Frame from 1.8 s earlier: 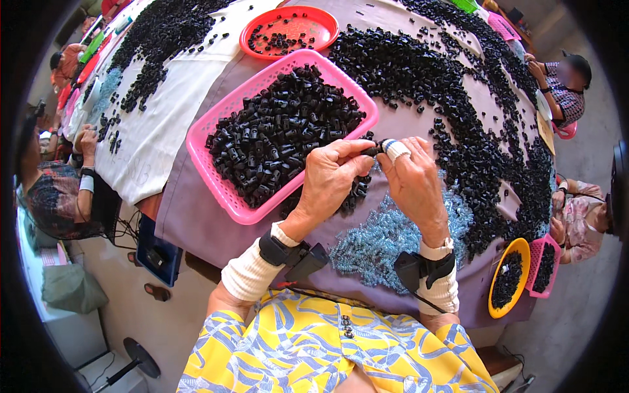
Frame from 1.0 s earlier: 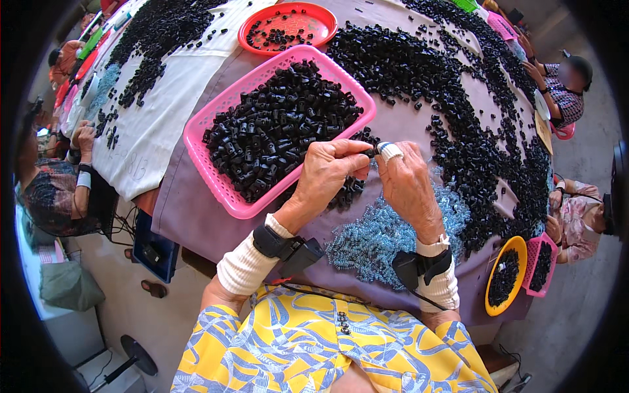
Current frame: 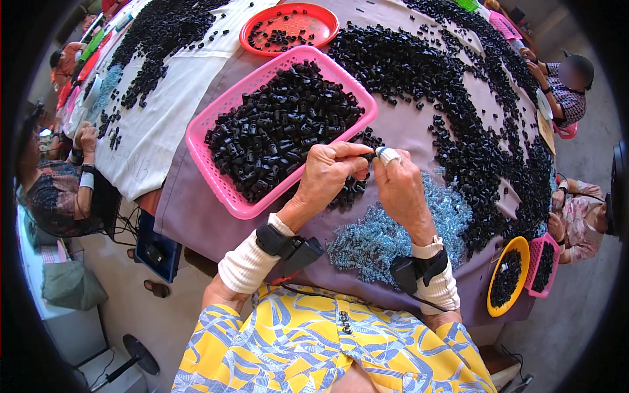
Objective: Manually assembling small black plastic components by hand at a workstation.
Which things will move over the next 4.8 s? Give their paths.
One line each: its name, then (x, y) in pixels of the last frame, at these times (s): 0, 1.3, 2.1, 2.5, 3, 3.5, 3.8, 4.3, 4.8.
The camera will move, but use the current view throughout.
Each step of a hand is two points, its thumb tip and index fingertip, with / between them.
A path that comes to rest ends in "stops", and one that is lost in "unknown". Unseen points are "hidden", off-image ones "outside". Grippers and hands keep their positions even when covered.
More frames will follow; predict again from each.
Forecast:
small black plastic component: (369, 156) (376, 154) (377, 161) (378, 162) (380, 159) (382, 158) (382, 158) (382, 161) (378, 157)
left hand: (361, 162)/(368, 152) (367, 152)/(376, 158) (367, 157)/(378, 165) (372, 158)/(380, 167) (374, 163)/(381, 159) (375, 166)/(378, 158) (373, 164)/(377, 157) (370, 154)/(379, 152) (380, 164)/(381, 153)
right hand: (377, 163)/(379, 162) (371, 166)/(384, 157) (369, 170)/(385, 166) (371, 171)/(386, 165) (388, 165)/(392, 166) (391, 163)/(394, 160) (391, 164)/(396, 159) (388, 170)/(395, 164) (388, 171)/(395, 168)

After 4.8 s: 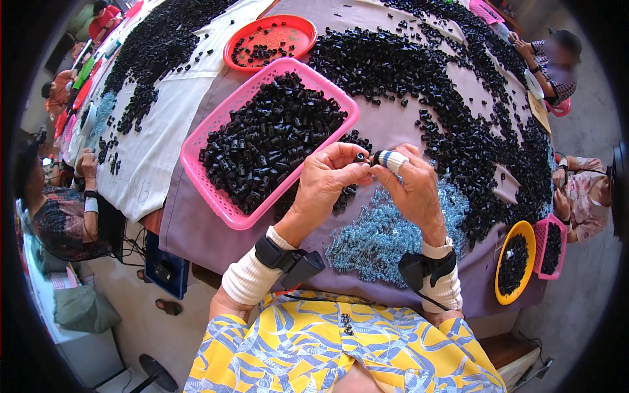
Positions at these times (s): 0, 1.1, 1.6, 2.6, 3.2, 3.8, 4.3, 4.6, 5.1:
right hand: (373, 171)/(381, 166) (372, 162)/(378, 154) (376, 165)/(378, 160) (377, 163)/(383, 158) (384, 164)/(384, 160) (380, 171)/(383, 165) (386, 174)/(384, 170) (382, 173)/(383, 170) (380, 177)/(383, 172)

